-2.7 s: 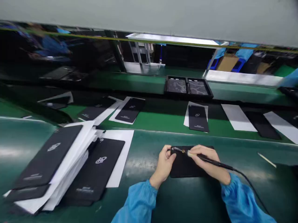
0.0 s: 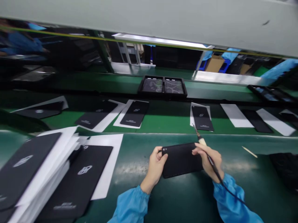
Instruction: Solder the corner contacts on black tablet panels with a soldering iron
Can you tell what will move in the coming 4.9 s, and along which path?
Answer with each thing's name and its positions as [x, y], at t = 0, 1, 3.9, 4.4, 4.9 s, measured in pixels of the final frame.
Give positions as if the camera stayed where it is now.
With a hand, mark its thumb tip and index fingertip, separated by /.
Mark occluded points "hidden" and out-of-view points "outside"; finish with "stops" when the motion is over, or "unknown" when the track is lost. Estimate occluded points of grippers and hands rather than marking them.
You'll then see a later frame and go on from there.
soldering iron: [207, 153] [224, 116] [201, 145] [195, 164] [192, 161]
black tablet panel: [183, 160] [253, 120] stops
black tablet panel: [202, 118] [202, 118] [179, 152] [182, 158] [182, 158]
right hand: [199, 150]/[195, 145] [214, 120]/[217, 118] [199, 143]/[194, 141] [187, 165]/[184, 162] [183, 162]/[180, 159]

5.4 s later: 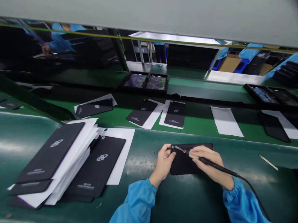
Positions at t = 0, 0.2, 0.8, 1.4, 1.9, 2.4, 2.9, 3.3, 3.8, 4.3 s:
soldering iron: [203, 160] [201, 158] [202, 158] [205, 162] [203, 163] [210, 165] [234, 135] [220, 116] [198, 119] [247, 128]
black tablet panel: [191, 159] [191, 159] [191, 159] [192, 159] [193, 160] [195, 161] [233, 141] [267, 120] [252, 122] [252, 122]
black tablet panel: [176, 114] [176, 114] [176, 114] [176, 114] [176, 114] [176, 114] [176, 114] [176, 114] [200, 112] [221, 117]
right hand: [195, 160]/[191, 157] [193, 158]/[189, 155] [194, 158]/[190, 155] [196, 160]/[193, 158] [195, 160]/[192, 159] [201, 159]/[199, 154] [228, 132]/[222, 132] [210, 117]/[213, 114] [188, 121]/[192, 118] [239, 120]/[240, 120]

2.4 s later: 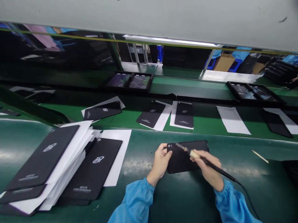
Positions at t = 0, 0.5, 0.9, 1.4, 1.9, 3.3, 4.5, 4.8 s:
soldering iron: [205, 161] [228, 132] [214, 114] [194, 117] [239, 124] [210, 152] [196, 159] [198, 156]
black tablet panel: [188, 157] [230, 137] [264, 116] [242, 119] stops
black tablet panel: [184, 115] [184, 115] [184, 115] [191, 112] [211, 114] [186, 159] stops
right hand: [196, 156]/[195, 151] [223, 129]/[217, 129] [206, 115]/[208, 113] [184, 120]/[188, 117] [232, 117]/[233, 117] [205, 149]/[200, 146] [190, 159]/[186, 157] [191, 156]/[188, 155]

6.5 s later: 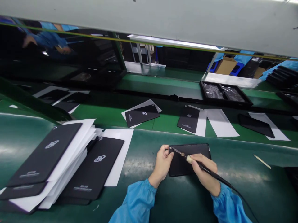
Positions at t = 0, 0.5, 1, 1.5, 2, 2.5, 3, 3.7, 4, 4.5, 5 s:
soldering iron: [199, 165] [197, 165] [206, 149] [246, 123] [200, 123] [205, 123] [235, 132] [216, 158] [203, 164] [198, 164] [201, 161]
black tablet panel: [189, 160] [189, 160] [194, 158] [243, 124] [248, 127] stops
black tablet panel: [189, 118] [189, 118] [189, 118] [189, 118] [206, 116] [205, 119] [208, 138] [192, 162] [190, 160] stops
right hand: [193, 160]/[190, 161] [191, 161]/[188, 161] [200, 150]/[195, 145] [241, 120]/[236, 121] [187, 125]/[193, 122] [198, 126]/[202, 123] [229, 129]/[227, 130] [208, 155]/[205, 147] [196, 162]/[193, 159] [191, 163]/[187, 161] [193, 161]/[189, 159]

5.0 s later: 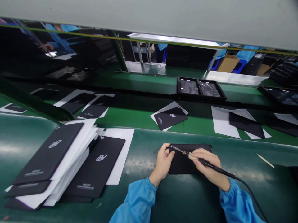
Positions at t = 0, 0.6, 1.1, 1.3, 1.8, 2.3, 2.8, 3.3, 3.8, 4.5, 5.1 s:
soldering iron: [202, 160] [201, 156] [201, 159] [199, 159] [202, 165] [199, 166] [209, 165] [215, 149] [243, 123] [192, 123] [198, 126]
black tablet panel: [190, 159] [189, 160] [189, 159] [189, 159] [189, 159] [190, 159] [189, 159] [210, 155] [241, 120] [248, 123] [248, 123]
black tablet panel: [171, 118] [171, 118] [171, 118] [171, 118] [171, 118] [171, 118] [171, 118] [171, 118] [171, 118] [198, 118] [195, 121]
right hand: [194, 160]/[189, 158] [192, 155]/[188, 154] [192, 157]/[188, 156] [191, 157]/[187, 156] [194, 161]/[190, 158] [192, 161]/[188, 159] [204, 164]/[201, 157] [212, 145]/[207, 145] [234, 121]/[234, 119] [186, 127]/[187, 124] [193, 130]/[195, 127]

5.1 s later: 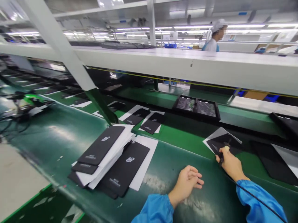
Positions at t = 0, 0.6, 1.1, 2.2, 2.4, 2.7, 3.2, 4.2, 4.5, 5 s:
soldering iron: [224, 153] [243, 154] [226, 148] [238, 154] [233, 153] [244, 154] outside [248, 197] [233, 199] [229, 197]
black tablet panel: [224, 146] [229, 146] [236, 150] [229, 144] [228, 143] [237, 142] [248, 144] [216, 187] stops
left hand: [202, 178]/[197, 174] [202, 175]/[198, 171] [201, 175]/[197, 172] [201, 176]/[198, 172] [201, 176]/[198, 172] [201, 175]/[198, 171] [198, 171]/[195, 165] [200, 175]/[195, 170] stops
right hand: [218, 156]/[220, 153] [238, 153]/[233, 147] [219, 146]/[219, 148] [227, 154]/[231, 150] [222, 154]/[228, 150] [234, 152]/[237, 148] [285, 160]/[279, 158] [241, 192]/[234, 184] [225, 195]/[220, 191] [220, 194]/[215, 189]

